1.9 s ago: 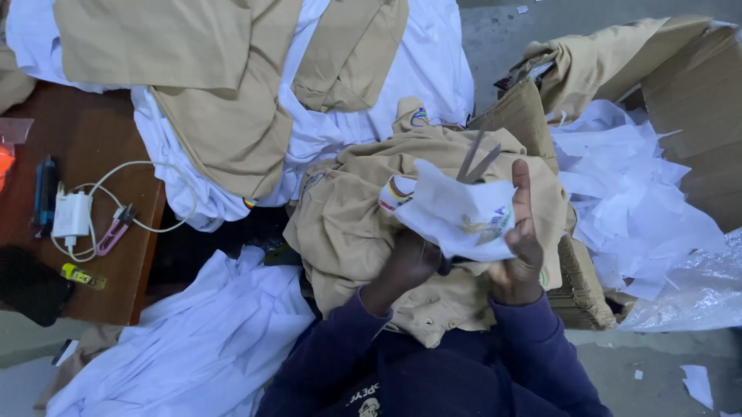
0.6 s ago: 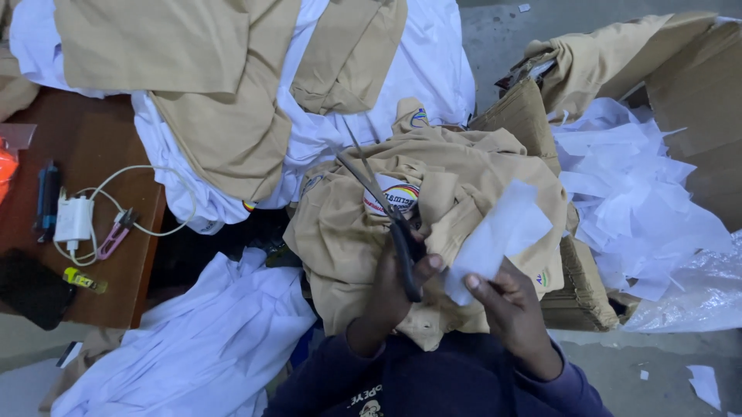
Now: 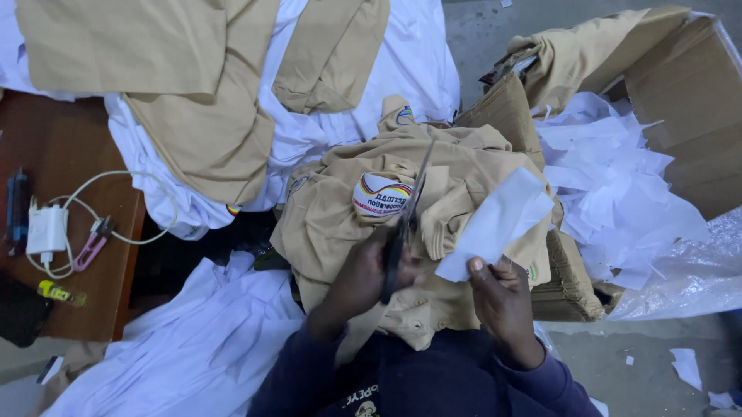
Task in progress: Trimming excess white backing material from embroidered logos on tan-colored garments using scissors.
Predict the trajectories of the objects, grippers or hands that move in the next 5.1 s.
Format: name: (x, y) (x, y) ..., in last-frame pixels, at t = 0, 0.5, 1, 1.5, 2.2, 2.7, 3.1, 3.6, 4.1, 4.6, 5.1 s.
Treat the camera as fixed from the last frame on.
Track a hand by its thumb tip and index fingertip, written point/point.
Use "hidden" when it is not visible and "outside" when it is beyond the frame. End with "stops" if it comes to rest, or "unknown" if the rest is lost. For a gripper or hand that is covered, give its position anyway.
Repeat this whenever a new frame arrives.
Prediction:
large black-handled scissors: (405, 222) (391, 304) (407, 290) (406, 292) (407, 298) (407, 295) (393, 305) (409, 297) (419, 293) (419, 294) (392, 293)
white embroidery backing piece: (496, 224) (497, 203) (482, 232) (493, 239) (470, 272) (490, 273) (499, 284) (521, 256) (511, 265) (483, 277) (476, 282)
left hand: (426, 277)/(409, 246) (372, 350)/(371, 340) (390, 336)/(377, 330) (373, 335)/(373, 317) (398, 339)/(391, 310) (363, 326)/(361, 311) (338, 320)/(346, 307) (388, 327)/(376, 314) (371, 331)/(379, 312) (389, 336)/(383, 315) (325, 312)/(340, 310)
right hand: (475, 261)/(466, 260) (474, 237)/(475, 266) (453, 271)/(444, 272) (465, 267)/(461, 260) (441, 302)/(445, 284) (491, 286)/(463, 269) (504, 318)/(508, 280) (525, 262)/(538, 291) (513, 281)/(500, 279) (477, 291)/(473, 253) (475, 313)/(495, 273)

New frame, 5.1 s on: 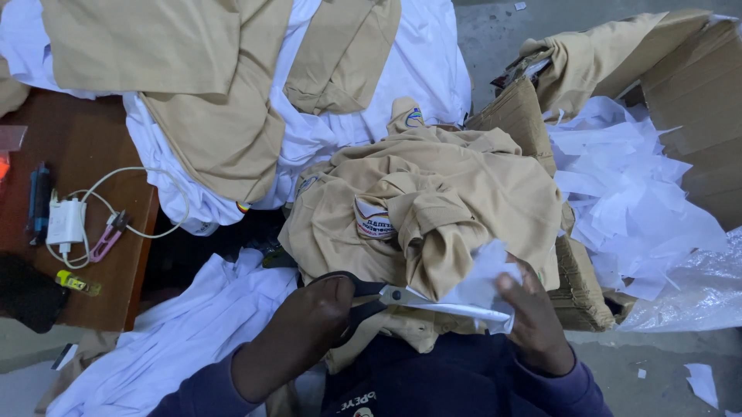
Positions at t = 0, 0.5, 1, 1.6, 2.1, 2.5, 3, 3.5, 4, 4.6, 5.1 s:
large black-handled scissors: (397, 295) (397, 306) (402, 304) (410, 301) (414, 234) (489, 261) (427, 222) (463, 212) (444, 317) (437, 312) (439, 285)
white embroidery backing piece: (481, 287) (518, 265) (492, 274) (454, 294) (463, 311) (557, 253) (522, 280) (484, 269) (523, 280) (530, 252) (468, 281)
left hand: (330, 312)/(344, 310) (374, 338)/(370, 319) (356, 348)/(364, 319) (379, 340)/(376, 315) (389, 279)/(376, 264) (464, 314)/(462, 307) (444, 261)/(435, 247) (474, 265)/(472, 253) (414, 360)/(423, 350) (414, 361)/(415, 348) (429, 343)/(426, 321)
right hand: (480, 319)/(501, 278) (510, 267)/(518, 296) (482, 297)/(475, 292) (449, 312)/(440, 292) (453, 304)/(451, 310) (525, 256)/(539, 229) (505, 266)/(512, 265) (454, 294)/(477, 276) (527, 266)/(509, 251) (528, 249)/(513, 226) (463, 284)/(450, 277)

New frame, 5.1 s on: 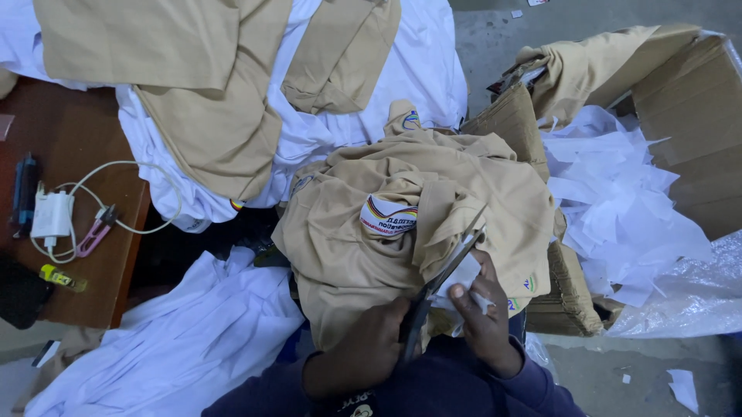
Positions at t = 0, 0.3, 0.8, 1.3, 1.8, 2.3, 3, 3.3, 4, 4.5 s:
large black-handled scissors: (432, 287) (399, 246) (359, 198) (263, 223) outside outside (376, 213) (348, 211) (309, 214) (411, 263)
tan embroidered polo shirt: (408, 237) (414, 234) (419, 241) (381, 264) (170, 302) (84, 398) (165, 351) stops
tan polo shirt with green logos: hidden hidden hidden hidden (414, 237) (427, 235) (393, 220) (394, 241) (373, 230) (359, 228)
white embroidery backing sheet: hidden hidden hidden hidden hidden hidden hidden hidden (376, 266) (406, 325)
left hand: (422, 345)/(418, 323) (420, 295)/(420, 283) (373, 239)/(332, 205) (326, 255)/(307, 235) (4, 368)/outside outside (402, 253)/(382, 222) (368, 254)/(368, 229) (370, 253)/(352, 256) (413, 326)/(418, 293)
right hand: (456, 286)/(443, 279) (474, 284)/(457, 267) (548, 262)/(617, 199) (368, 292)/(383, 239) (440, 227)/(437, 215) (524, 232)/(528, 221) (392, 317)/(381, 299) (453, 246)/(488, 199) (403, 306)/(396, 294) (418, 269)/(404, 262)

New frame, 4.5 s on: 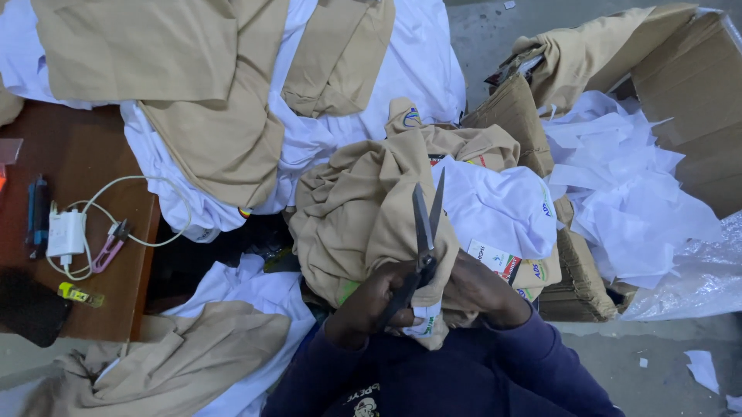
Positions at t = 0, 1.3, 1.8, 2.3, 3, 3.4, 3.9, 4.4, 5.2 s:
large black-handled scissors: (425, 257) (348, 174) (381, 194) (351, 204) (421, 223) (460, 246) (429, 324) (432, 302) (441, 279)
tan polo shirt with green logos: (371, 226) (382, 229) (371, 228) (380, 213) (380, 222) (389, 224) (419, 232) (404, 229) (390, 223)
white embroidery backing sheet: (424, 319) (443, 230) (474, 228) (429, 255) (471, 224) (517, 244) (551, 232) (526, 237) (503, 257)
left hand: (432, 319)/(434, 287) (382, 211)/(369, 192) (426, 245)/(406, 221) (387, 242)/(392, 232) (437, 258)/(423, 243) (473, 302)/(463, 264) (396, 362)/(397, 368) (415, 349)/(412, 329) (420, 329)/(417, 303)
right hand: (432, 263)/(418, 257) (488, 217)/(468, 215) (524, 228)/(512, 228) (449, 279)/(452, 266) (501, 193)/(512, 186) (458, 286)/(464, 277) (546, 255)/(530, 268) (507, 264)/(492, 260) (473, 297)/(489, 321)

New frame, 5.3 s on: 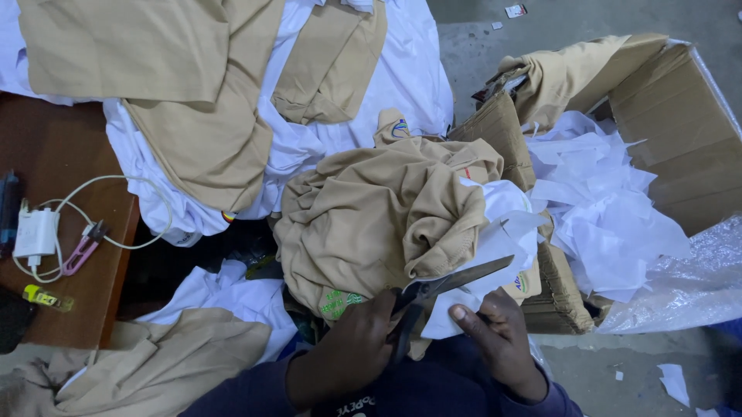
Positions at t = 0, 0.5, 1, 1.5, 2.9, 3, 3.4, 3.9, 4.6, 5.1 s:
large black-handled scissors: (425, 288) (429, 288) (432, 280) (437, 218) (417, 300) (410, 315) (400, 318) (410, 303) (419, 294) (397, 299)
tan polo shirt with green logos: (377, 232) (378, 231) (374, 228) (370, 209) (395, 230) (397, 230) (394, 230) (385, 232) (380, 230) (380, 229)
white embroidery backing sheet: (487, 269) (508, 252) (480, 267) (471, 285) (533, 232) (534, 231) (539, 231) (518, 245) (487, 278) (494, 295)
left hand: (406, 339)/(399, 311) (418, 324)/(409, 304) (417, 320)/(405, 312) (425, 260)/(414, 233) (399, 334)/(395, 326) (391, 345)/(386, 342) (373, 346)/(370, 343) (390, 336)/(387, 319) (397, 335)/(389, 321) (342, 316)/(346, 315)
right hand: (456, 308)/(470, 332) (484, 276)/(481, 260) (465, 281)/(462, 269) (458, 264)/(485, 267) (499, 251)/(499, 239) (504, 249)/(502, 249) (511, 249)/(509, 250) (493, 300)/(474, 275) (448, 300)/(439, 281) (515, 294)/(472, 259)

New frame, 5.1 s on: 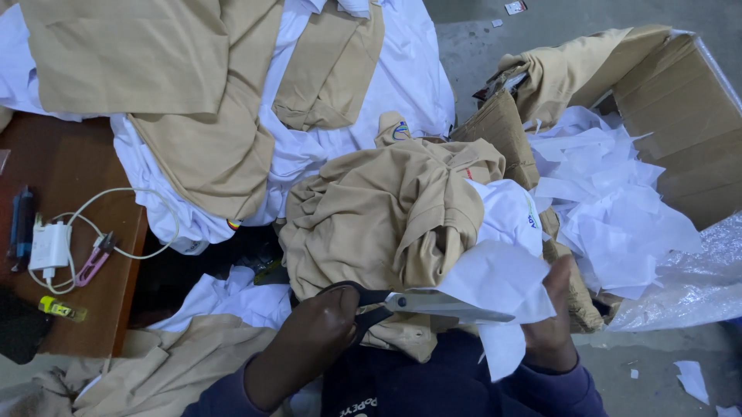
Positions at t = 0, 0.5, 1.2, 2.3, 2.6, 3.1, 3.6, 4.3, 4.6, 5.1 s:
large black-handled scissors: (401, 301) (384, 310) (399, 322) (385, 316) (382, 323) (392, 328) (388, 212) (399, 204) (459, 251) (479, 241)
tan polo shirt with green logos: (380, 232) (381, 234) (369, 236) (378, 233) (376, 236) (369, 236) (389, 251) (407, 248) (403, 229) (412, 224)
white embroidery backing sheet: (499, 295) (493, 283) (477, 295) (483, 309) (482, 304) (456, 313) (652, 216) hidden hidden hidden
left hand: (347, 319)/(351, 317) (359, 346)/(355, 323) (368, 361)/(363, 343) (350, 339)/(344, 324) (343, 367)/(348, 342) (360, 365)/(368, 339) (396, 249)/(380, 240) (416, 243)/(413, 226) (463, 297)/(435, 240) (475, 270)/(451, 253)
right hand: (518, 293)/(476, 259) (490, 281)/(489, 238) (473, 303)/(474, 254) (473, 313)/(476, 284) (468, 292)/(464, 279) (443, 318)/(435, 308) (640, 196)/(652, 199) (508, 210)/(503, 208) (513, 207)/(503, 199) (482, 308)/(460, 314)

